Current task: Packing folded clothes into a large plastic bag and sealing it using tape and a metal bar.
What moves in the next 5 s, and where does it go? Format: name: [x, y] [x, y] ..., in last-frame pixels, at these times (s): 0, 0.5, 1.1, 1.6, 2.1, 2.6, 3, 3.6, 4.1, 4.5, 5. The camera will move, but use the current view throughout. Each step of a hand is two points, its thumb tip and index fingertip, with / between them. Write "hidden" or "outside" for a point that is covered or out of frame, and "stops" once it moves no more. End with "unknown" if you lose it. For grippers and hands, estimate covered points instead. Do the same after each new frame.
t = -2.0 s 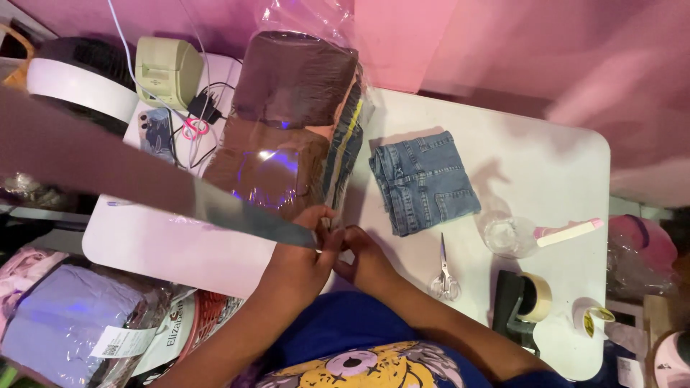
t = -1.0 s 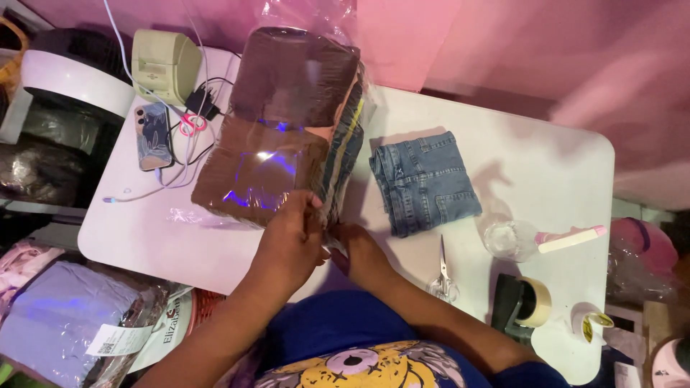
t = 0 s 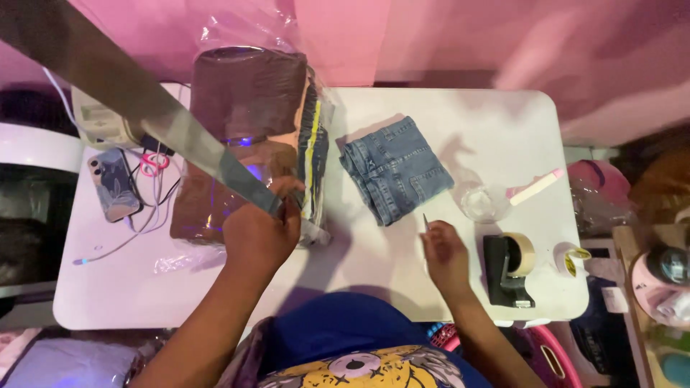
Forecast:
long flat metal bar: [167, 121] [225, 174] [234, 183] [225, 176] [188, 128] [164, 119] [163, 120] [187, 112] [214, 169] [226, 183] [232, 193]
left hand: [293, 203]/[294, 197] [293, 206]/[301, 200] [296, 204]/[305, 202] [300, 205]/[308, 203] [306, 213]/[312, 206] [308, 216]/[305, 205] [302, 212]/[301, 203] [304, 209]/[303, 209] [301, 211]/[306, 206] [299, 213]/[305, 207] [289, 215]/[294, 206]
right hand: [423, 238]/[430, 227] [531, 278]/[533, 282] [541, 302]/[539, 307] [540, 304]/[525, 316] [387, 297]/[396, 304] [316, 238]/[336, 228] [341, 177]/[350, 180] [351, 259]/[353, 235] [525, 287]/[533, 286] [523, 278]/[525, 284] [540, 316]/[534, 306]

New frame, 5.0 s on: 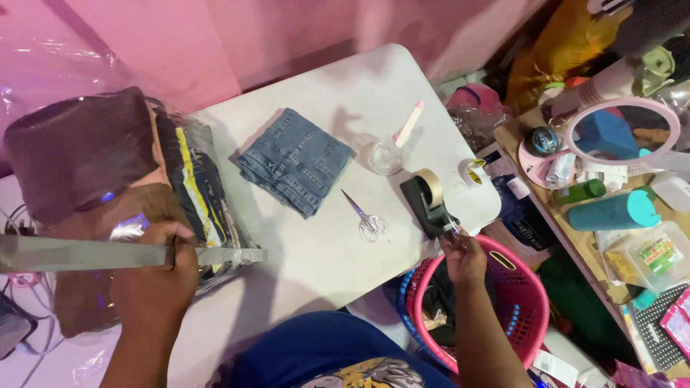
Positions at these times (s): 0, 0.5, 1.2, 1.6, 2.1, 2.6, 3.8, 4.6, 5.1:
long flat metal bar: [97, 254] [65, 253] outside outside outside outside [90, 260] [83, 269] outside
left hand: [181, 249]/[183, 238] [190, 243]/[190, 235] [208, 247]/[201, 234] [205, 245]/[197, 231] [204, 243]/[197, 228] [195, 243]/[194, 234] [187, 253]/[192, 242] [187, 252]/[191, 244] [200, 243]/[199, 240]
right hand: [465, 236]/[459, 229] [439, 248]/[438, 258] [248, 264]/[257, 253] [248, 257]/[263, 235] [248, 253]/[241, 231] [247, 275]/[243, 241] [467, 232]/[461, 225] [444, 245]/[438, 251] [290, 283]/[309, 270]

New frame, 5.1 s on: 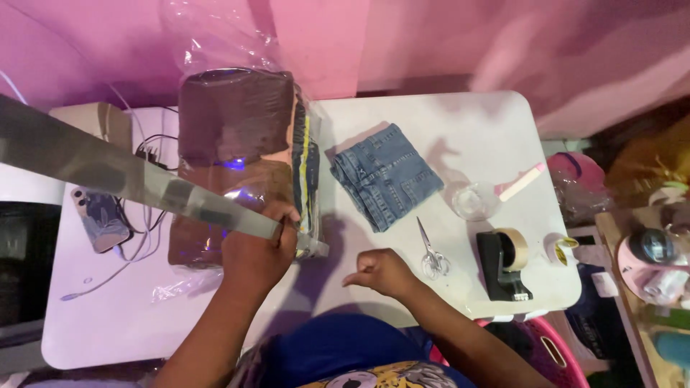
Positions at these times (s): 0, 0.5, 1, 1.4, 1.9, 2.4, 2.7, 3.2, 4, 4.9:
clear plastic bag of folded clothes: [243, 164] [243, 164] [243, 164] [243, 164] [256, 156] [248, 166] [242, 167] [236, 163] [259, 166] [270, 162]
long flat metal bar: [146, 183] [117, 206] [112, 188] [129, 175] [145, 150] [186, 98] [126, 117] [166, 105] [455, 146] [272, 198]
left hand: [291, 222]/[292, 219] [295, 225]/[298, 219] [299, 220]/[299, 211] [306, 225]/[295, 205] [268, 255]/[213, 186] [270, 249]/[211, 180] [267, 254]/[210, 183] [266, 250]/[210, 183] [182, 205]/[218, 216] [274, 312]/[255, 273]
right hand: [345, 284]/[366, 279] [331, 237]/[344, 225] [323, 248]/[329, 219] [325, 246]/[323, 226] [282, 242]/[288, 215] [254, 226]/[266, 208] [257, 240]/[274, 208] [240, 225]/[265, 201] [404, 196]/[413, 190] [214, 244]/[203, 238]

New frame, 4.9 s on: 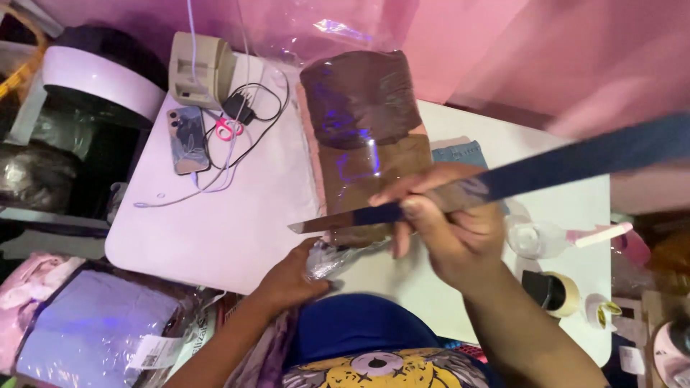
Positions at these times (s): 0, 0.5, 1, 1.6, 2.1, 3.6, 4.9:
clear plastic bag of folded clothes: [364, 145] [365, 145] [370, 146] [375, 143] [372, 143] [368, 147] [392, 161]
long flat metal bar: [501, 183] [374, 113] [382, 115] [391, 114] [422, 128] [400, 108] [656, 208]
left hand: [329, 285]/[315, 244] [313, 276]/[313, 269] [304, 268]/[297, 268] [318, 268]/[313, 256] [329, 265]/[331, 258] [328, 257]/[315, 239] [431, 257]/[433, 258]
right hand: [409, 206]/[410, 198] [300, 239]/[304, 250] [305, 250]/[303, 248] [312, 244]/[310, 235] [309, 265]/[312, 252] [327, 221]/[320, 210] [493, 230]/[502, 239]

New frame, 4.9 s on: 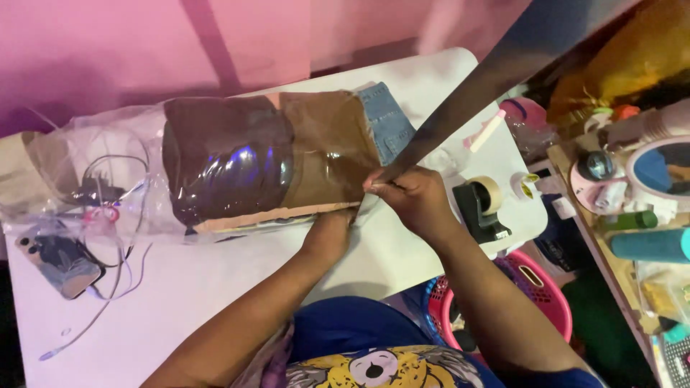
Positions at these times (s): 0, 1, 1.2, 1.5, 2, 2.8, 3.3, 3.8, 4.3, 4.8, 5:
clear plastic bag of folded clothes: [264, 162] [270, 162] [269, 162] [273, 163] [278, 163] [273, 162] [273, 160] [276, 157] [272, 162] stops
long flat metal bar: [469, 99] [372, 83] [385, 93] [355, 93] [333, 92] [345, 107] [359, 106] [363, 102] [358, 97] [343, 93] [340, 89]
left hand: [349, 228]/[353, 227] [370, 200]/[364, 179] [373, 200]/[363, 181] [377, 205]/[360, 196] [372, 203]/[368, 183] [369, 202]/[353, 189] [373, 204]/[361, 186] [370, 200]/[360, 188] [363, 203]/[359, 187] [366, 208]/[354, 196] [371, 207]/[358, 192]
right hand: [361, 189]/[373, 192] [370, 183]/[375, 177] [380, 195]/[391, 172] [496, 214]/[506, 209] [490, 216]/[489, 224] [506, 238]/[495, 250] [367, 247]/[373, 250] [357, 216]/[370, 223] [358, 219]/[382, 225] [390, 171]/[404, 177] [422, 168]/[429, 172]

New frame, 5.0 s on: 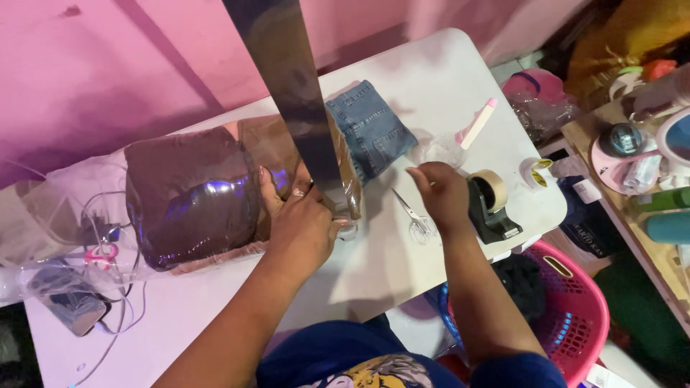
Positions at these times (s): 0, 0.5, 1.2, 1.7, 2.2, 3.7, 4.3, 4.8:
clear plastic bag of folded clothes: [237, 191] [234, 191] [235, 190] [241, 187] [238, 182] [227, 184] [220, 209] [243, 196]
long flat metal bar: [300, 102] [287, 110] [286, 121] [316, 118] [319, 110] [439, 99] [418, 183] [411, 176]
left hand: [346, 225]/[334, 208] [341, 224]/[337, 191] [347, 221]/[332, 205] [346, 215]/[333, 197] [344, 214]/[332, 199] [303, 220]/[298, 191] [234, 246]/[213, 209] [174, 260]/[163, 230]
right hand: [410, 170]/[419, 174] [499, 215]/[504, 219] [520, 235]/[513, 236] [473, 245]/[475, 275] [336, 236]/[355, 241] [328, 226]/[326, 214] [490, 77]/[459, 107] [403, 215]/[409, 202]

